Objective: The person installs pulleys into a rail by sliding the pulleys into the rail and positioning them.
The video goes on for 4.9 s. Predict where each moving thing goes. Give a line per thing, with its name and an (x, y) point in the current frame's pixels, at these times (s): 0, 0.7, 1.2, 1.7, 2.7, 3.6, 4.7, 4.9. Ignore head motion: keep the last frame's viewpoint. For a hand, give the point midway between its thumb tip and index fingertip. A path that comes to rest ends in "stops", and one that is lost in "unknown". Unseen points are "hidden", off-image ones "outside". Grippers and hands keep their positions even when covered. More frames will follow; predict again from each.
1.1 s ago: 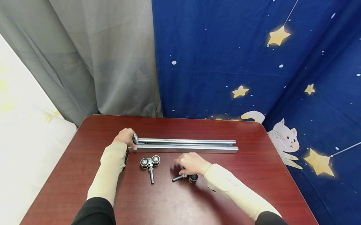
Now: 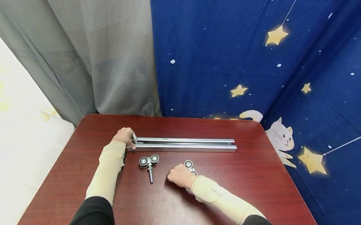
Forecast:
right hand: (170, 179) (170, 181) (173, 186) (183, 174) (186, 168) (191, 168) (188, 168) (188, 168)

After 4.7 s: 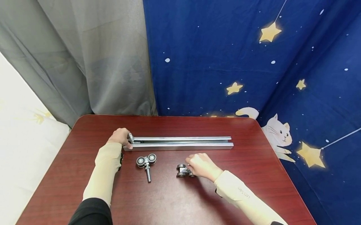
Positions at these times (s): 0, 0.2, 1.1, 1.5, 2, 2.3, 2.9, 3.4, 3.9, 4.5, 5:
metal four-wheel pulley with bolt: (186, 170) (186, 170) (191, 169) (201, 165) (212, 162) (218, 160) (229, 157) (237, 155) (241, 153) (241, 145) (238, 142)
right hand: (185, 167) (185, 167) (193, 166) (204, 161) (213, 157) (219, 156) (232, 152) (240, 150) (246, 147) (246, 140) (242, 136)

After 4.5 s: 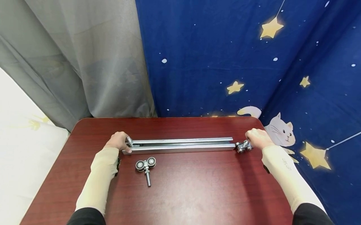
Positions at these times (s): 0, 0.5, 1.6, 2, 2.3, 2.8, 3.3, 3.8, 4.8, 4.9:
metal four-wheel pulley with bolt: (244, 146) (240, 143) (235, 142) (231, 142) (227, 142) (221, 142) stops
right hand: (249, 141) (244, 137) (236, 137) (233, 137) (229, 137) (224, 137) (221, 137) (222, 138) (225, 143) (225, 144)

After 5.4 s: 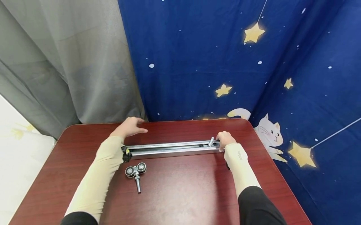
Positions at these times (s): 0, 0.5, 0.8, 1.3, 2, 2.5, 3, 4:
metal four-wheel pulley with bolt: (210, 143) (210, 143) (210, 143) (212, 144) (212, 145) (208, 145) (203, 144) (194, 145)
left hand: (142, 126) (191, 125) (208, 132) (213, 138) (211, 140) (205, 142) (200, 142) (190, 143)

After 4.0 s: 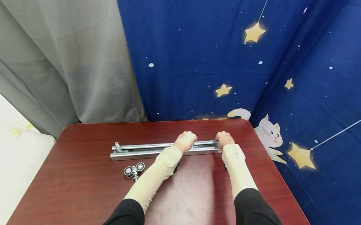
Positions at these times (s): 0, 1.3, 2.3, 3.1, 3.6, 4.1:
metal four-wheel pulley with bolt: (193, 145) (180, 145) (173, 145) stops
left hand: (189, 143) (175, 142) (169, 142) (169, 142) (158, 134) (110, 134)

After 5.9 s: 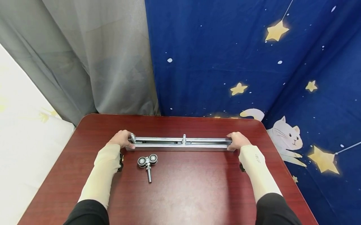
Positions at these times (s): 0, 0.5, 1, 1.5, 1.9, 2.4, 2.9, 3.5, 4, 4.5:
metal four-wheel pulley with bolt: (148, 164) (148, 164) (148, 164) (148, 164) (144, 163) (144, 163) (144, 162) (144, 163) (143, 159) (143, 155)
right hand: (224, 143) (208, 140) (176, 153) (151, 171) (145, 184) (144, 186) (144, 185) (143, 182) (143, 168) (143, 154)

